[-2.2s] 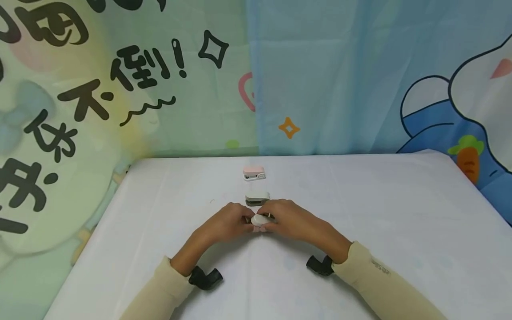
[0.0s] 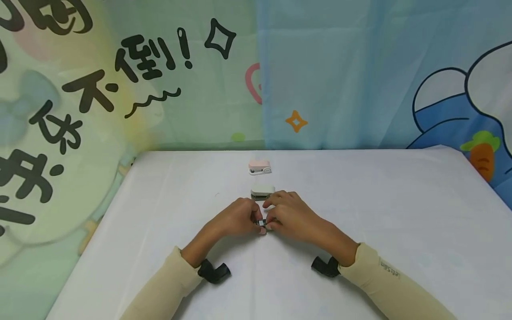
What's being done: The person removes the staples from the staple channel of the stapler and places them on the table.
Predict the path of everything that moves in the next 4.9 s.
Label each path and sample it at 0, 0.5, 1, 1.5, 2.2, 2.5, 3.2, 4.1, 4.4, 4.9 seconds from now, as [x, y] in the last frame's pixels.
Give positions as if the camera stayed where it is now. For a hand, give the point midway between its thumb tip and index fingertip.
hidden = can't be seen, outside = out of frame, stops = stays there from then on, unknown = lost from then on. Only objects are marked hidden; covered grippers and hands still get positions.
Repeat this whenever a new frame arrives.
white and gray mini stapler: [265, 225] [267, 225] [268, 225] [270, 225] [273, 222] stops
small strip of staples: hidden hidden hidden [271, 214] [290, 175] [291, 164] stops
right hand: [278, 223] [275, 225] [276, 224] [283, 214] [300, 174] [302, 162] [297, 162] [318, 167] [305, 170] [294, 211]

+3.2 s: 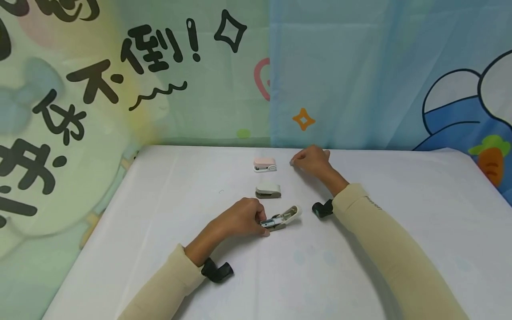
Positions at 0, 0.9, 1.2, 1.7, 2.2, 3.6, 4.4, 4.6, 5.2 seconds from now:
white and gray mini stapler: [279, 220] [280, 221] [281, 221] [282, 221] [285, 218] [343, 171] stops
left hand: [277, 228] [277, 228] [277, 228] [277, 229] [278, 228] [336, 178] [341, 174] [336, 172] [288, 167]
right hand: [303, 161] [325, 166] [312, 169] [301, 211] [306, 210] [363, 163] [365, 163] [359, 159] [317, 163]

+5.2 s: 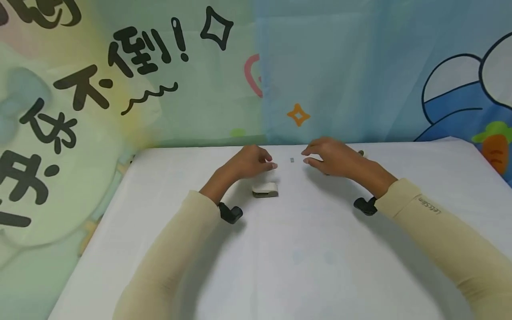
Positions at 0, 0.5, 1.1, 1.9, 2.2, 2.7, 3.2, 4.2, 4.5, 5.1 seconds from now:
white and gray mini stapler: [265, 189] [262, 189] [260, 189] [263, 189] [263, 188] [266, 188] [268, 188] [254, 193] stops
left hand: [284, 165] [269, 192] stops
right hand: [313, 160] [273, 175] [267, 185] [276, 184] [277, 182] [288, 183] [291, 184] [272, 193] stops

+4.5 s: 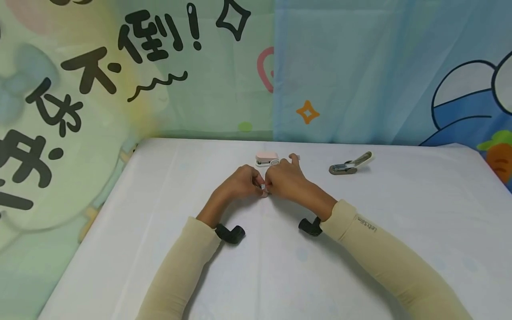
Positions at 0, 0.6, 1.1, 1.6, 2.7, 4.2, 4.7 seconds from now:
white and gray mini stapler: [264, 189] [263, 189] [270, 187] [279, 187] [275, 187] [302, 210] [345, 211]
small strip of staples: hidden hidden [271, 181] [294, 165] [298, 165] stops
left hand: [274, 190] [274, 191] [274, 190] [274, 192] [273, 192] [286, 209] [315, 212]
right hand: [280, 189] [278, 187] [283, 181] [304, 164] [312, 164] [313, 201] [345, 204]

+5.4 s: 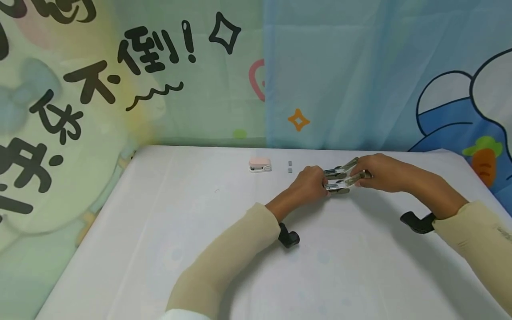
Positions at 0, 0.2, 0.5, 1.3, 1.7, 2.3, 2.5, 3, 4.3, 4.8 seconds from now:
pink mini stapler: [260, 164] [260, 164] [260, 164] [260, 164] [260, 164] [260, 163] [261, 164] [263, 169] [281, 201] [279, 197]
left hand: [333, 193] [334, 194] [336, 193] [334, 184] [290, 156] [265, 162] [266, 165] [268, 173] [286, 202] [285, 200]
right hand: [359, 181] [358, 179] [361, 182] [337, 162] [302, 157] [275, 162] [272, 164] [274, 171] [291, 203] [290, 201]

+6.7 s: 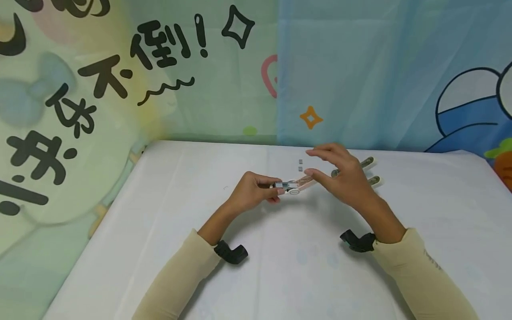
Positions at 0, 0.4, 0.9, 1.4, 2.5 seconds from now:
pink mini stapler: [295, 185] [288, 189] [287, 192] [285, 194] [297, 210]
small strip of staples: hidden hidden [286, 190] [286, 191] [300, 172]
left hand: [292, 186] [295, 188] [296, 192] [296, 193] [293, 215]
right hand: [313, 166] [301, 185] [300, 194] [300, 194] [314, 177]

